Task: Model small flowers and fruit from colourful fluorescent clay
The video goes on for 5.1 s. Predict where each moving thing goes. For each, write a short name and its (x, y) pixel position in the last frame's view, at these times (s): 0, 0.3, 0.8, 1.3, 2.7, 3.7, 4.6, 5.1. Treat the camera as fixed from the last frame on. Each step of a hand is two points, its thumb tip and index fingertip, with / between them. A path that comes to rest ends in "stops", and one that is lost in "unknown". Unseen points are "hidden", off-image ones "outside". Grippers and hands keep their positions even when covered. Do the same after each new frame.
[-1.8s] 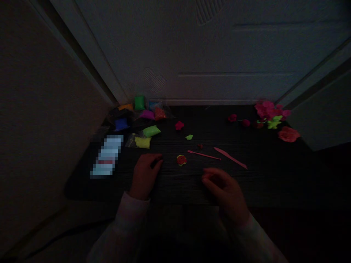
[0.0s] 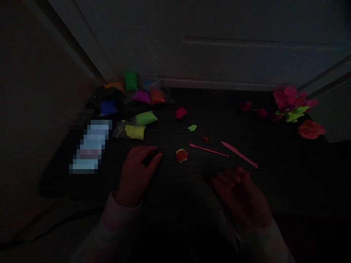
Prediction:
thin pink paddle-tipped sculpting tool: (209, 150) (209, 150) (209, 150) (209, 150) (209, 150) (209, 150) (210, 145) (214, 142)
left hand: (160, 155)/(158, 148) (161, 156)/(157, 148) (160, 158)/(158, 150) (159, 162)/(159, 152) (160, 162)/(160, 152) (173, 166)/(171, 154) (185, 159)/(178, 155) (182, 160)/(183, 152)
right hand: (243, 173)/(237, 178) (244, 169)/(239, 174) (202, 162)/(198, 158) (181, 157)/(178, 155) (183, 163)/(178, 157) (214, 157)/(212, 150) (207, 150)/(210, 145) (216, 148)/(213, 143)

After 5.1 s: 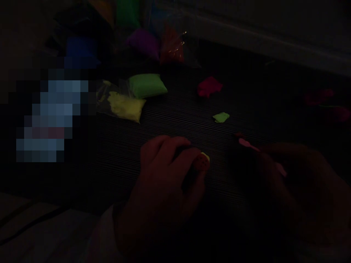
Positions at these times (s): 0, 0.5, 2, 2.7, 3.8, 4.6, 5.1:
thin pink paddle-tipped sculpting tool: (258, 150) (228, 161) (235, 156) (232, 150) stops
left hand: (197, 169)/(201, 155) (194, 173)/(196, 161) (186, 174)/(193, 162) (153, 152)/(154, 141) (197, 226)/(192, 227) (199, 228)/(194, 223) (199, 225)/(192, 221)
right hand: (259, 161)/(255, 152) (231, 168)/(228, 162) (232, 164)/(229, 155) (245, 159)/(242, 150) (200, 243)/(193, 236) (205, 240)/(198, 241) (203, 239)/(195, 236)

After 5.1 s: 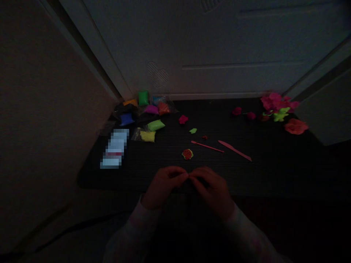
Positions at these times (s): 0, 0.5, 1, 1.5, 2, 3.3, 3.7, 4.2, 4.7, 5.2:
left hand: (189, 175)/(188, 178) (185, 171)/(185, 172) (162, 153)/(161, 152) (162, 154)/(162, 153) (162, 154)/(161, 152) (163, 157)/(162, 151) stops
right hand: (192, 179)/(188, 179) (207, 167)/(205, 166) (215, 162)/(214, 168) (215, 165)/(212, 164) (217, 165)/(213, 166) (192, 154)/(187, 151) (192, 159)/(185, 154) (192, 158)/(185, 153) (193, 158)/(183, 155) (196, 156)/(184, 149)

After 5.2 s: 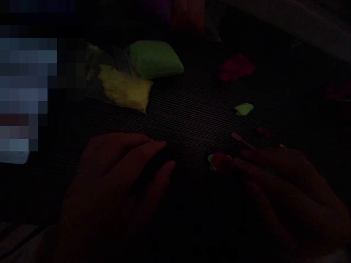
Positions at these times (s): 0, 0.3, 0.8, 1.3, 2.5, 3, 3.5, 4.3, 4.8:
miniature clay hamburger: (220, 163) (220, 163) (220, 163) (226, 164) (227, 167) stops
thin pink paddle-tipped sculpting tool: (252, 148) (252, 148) (253, 152) (247, 156) (245, 166) (252, 178) (278, 178) (289, 166) (294, 169)
left hand: (165, 165)/(165, 146) (171, 175)/(179, 160) (207, 184)/(217, 173) (221, 179)/(214, 153) (216, 173)/(221, 158) (220, 175)/(223, 158) (222, 176)/(226, 161) (224, 177)/(223, 161) (226, 178)/(223, 160)
right hand: (248, 182)/(232, 164) (264, 165)/(266, 147) (258, 162)/(256, 153) (256, 164)/(245, 160) (262, 171)/(245, 161) (268, 175)/(247, 168) (268, 177)/(269, 173) (262, 170)/(274, 168) unknown

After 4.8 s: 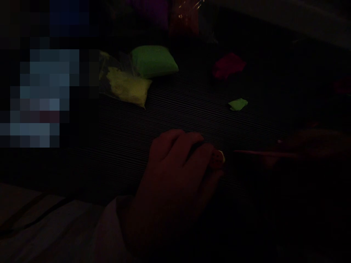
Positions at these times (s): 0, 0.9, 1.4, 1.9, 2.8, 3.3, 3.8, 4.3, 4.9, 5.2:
thin pink paddle-tipped sculpting tool: (279, 159) (287, 164) hidden hidden (245, 186) (246, 185) (252, 185) (248, 184) (242, 178) (254, 161)
left hand: (215, 168)/(213, 151) (214, 167)/(213, 151) (215, 168)/(211, 152) (209, 171)/(210, 151) (210, 168)/(215, 153) (211, 168)/(213, 153) (210, 169)/(213, 152) (213, 169)/(213, 152) (211, 171)/(212, 153) (200, 161)/(205, 147)

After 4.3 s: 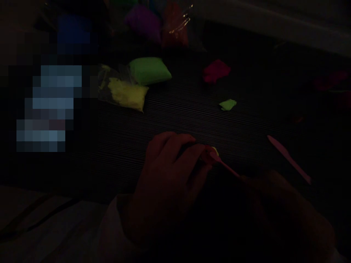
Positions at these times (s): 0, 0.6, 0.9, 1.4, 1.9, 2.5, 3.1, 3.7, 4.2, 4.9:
miniature clay hamburger: (210, 156) (210, 155) (207, 156) (207, 156) (207, 156) (208, 157) (213, 159) (215, 164) (210, 159) hidden
thin pink paddle-tipped sculpting tool: (240, 177) (235, 172) (238, 153) (235, 152) (231, 150) (249, 160) stops
left hand: (207, 165)/(207, 149) (206, 166)/(206, 150) (195, 157)/(198, 144) (180, 149)/(185, 139) (163, 144)/(159, 127) (168, 147)/(164, 138) (168, 148)/(164, 137) (167, 148)/(164, 136) (167, 148)/(164, 137) (165, 153)/(163, 135)
right hand: (245, 194)/(236, 189) (243, 190)/(236, 181) (248, 169)/(245, 159) (203, 171)/(214, 144) (272, 167)/(258, 150) (209, 169)/(213, 151) (207, 171)/(215, 149) (218, 173)/(224, 143) (213, 166)/(211, 154) unknown

